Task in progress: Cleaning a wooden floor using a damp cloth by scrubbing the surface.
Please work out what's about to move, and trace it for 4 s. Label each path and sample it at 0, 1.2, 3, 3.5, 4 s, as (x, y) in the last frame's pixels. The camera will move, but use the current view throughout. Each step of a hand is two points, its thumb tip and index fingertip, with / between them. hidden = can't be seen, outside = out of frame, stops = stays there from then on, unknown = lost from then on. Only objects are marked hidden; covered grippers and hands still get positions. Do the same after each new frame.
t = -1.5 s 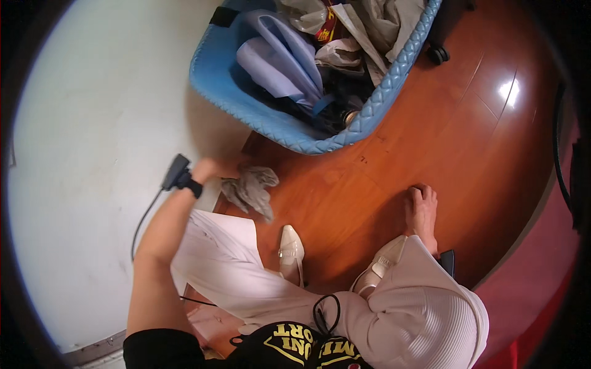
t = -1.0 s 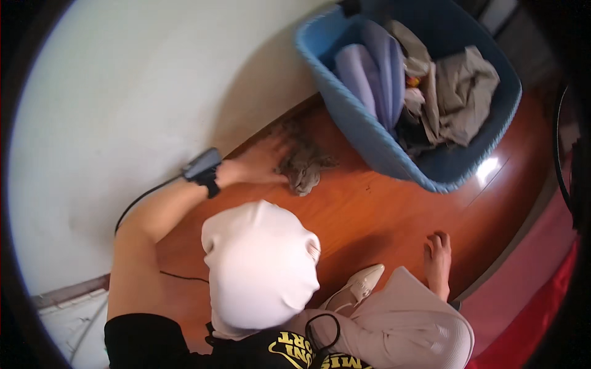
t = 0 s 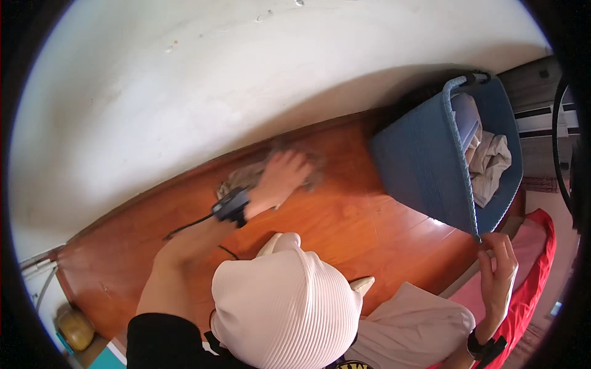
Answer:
grey cleaning cloth: (272, 173) (297, 164) (190, 220) (165, 258) (283, 194)
left hand: (298, 179)/(306, 166) (322, 187)/(330, 163) (205, 223)/(184, 215) (170, 263)/(154, 259) (319, 205)/(316, 183)
right hand: (484, 255)/(486, 239) (476, 228)/(483, 207) unknown

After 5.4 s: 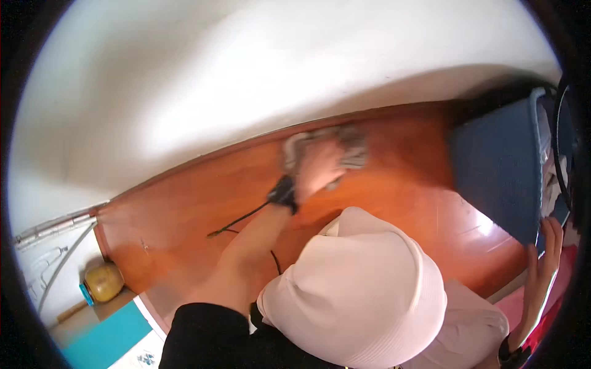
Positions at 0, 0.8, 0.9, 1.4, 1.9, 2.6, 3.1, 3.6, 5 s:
grey cleaning cloth: (328, 150) (334, 143) (336, 144) (358, 153) (410, 208) (411, 205) (393, 137) (418, 133) (409, 122)
blue laundry basket with clothes: (508, 166) (508, 166) (508, 166) (508, 166) (508, 166) (508, 166) (508, 166) (519, 152) (520, 163)
left hand: (343, 171)/(342, 147) (364, 161)/(363, 136) (364, 163)/(363, 138) (384, 171)/(380, 150) (407, 254)/(427, 249) (408, 236)/(425, 234) (400, 147)/(402, 128) (431, 136)/(443, 106) (432, 150)/(449, 122)
right hand: (540, 248)/(546, 221) (517, 240)/(526, 224) (517, 239)/(525, 228) (516, 241)/(527, 231) (512, 244)/(526, 221) (515, 248)/(525, 235) (517, 248)/(528, 234) (518, 248)/(530, 233) (517, 240)/(530, 241)

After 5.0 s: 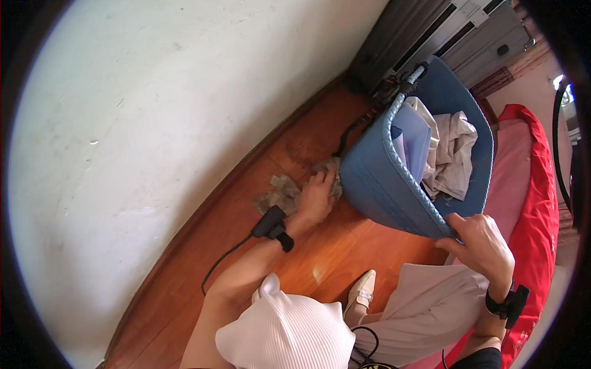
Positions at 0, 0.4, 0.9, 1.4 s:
grey cleaning cloth: (297, 189) (304, 178) (280, 166) (210, 179)
left hand: (330, 198)/(333, 166) (335, 193)/(342, 163) (279, 165)/(282, 140) (222, 213)/(219, 180)
right hand: (440, 246)/(456, 234) (434, 226)/(448, 212) (451, 233)/(455, 209) (462, 202)/(467, 192)

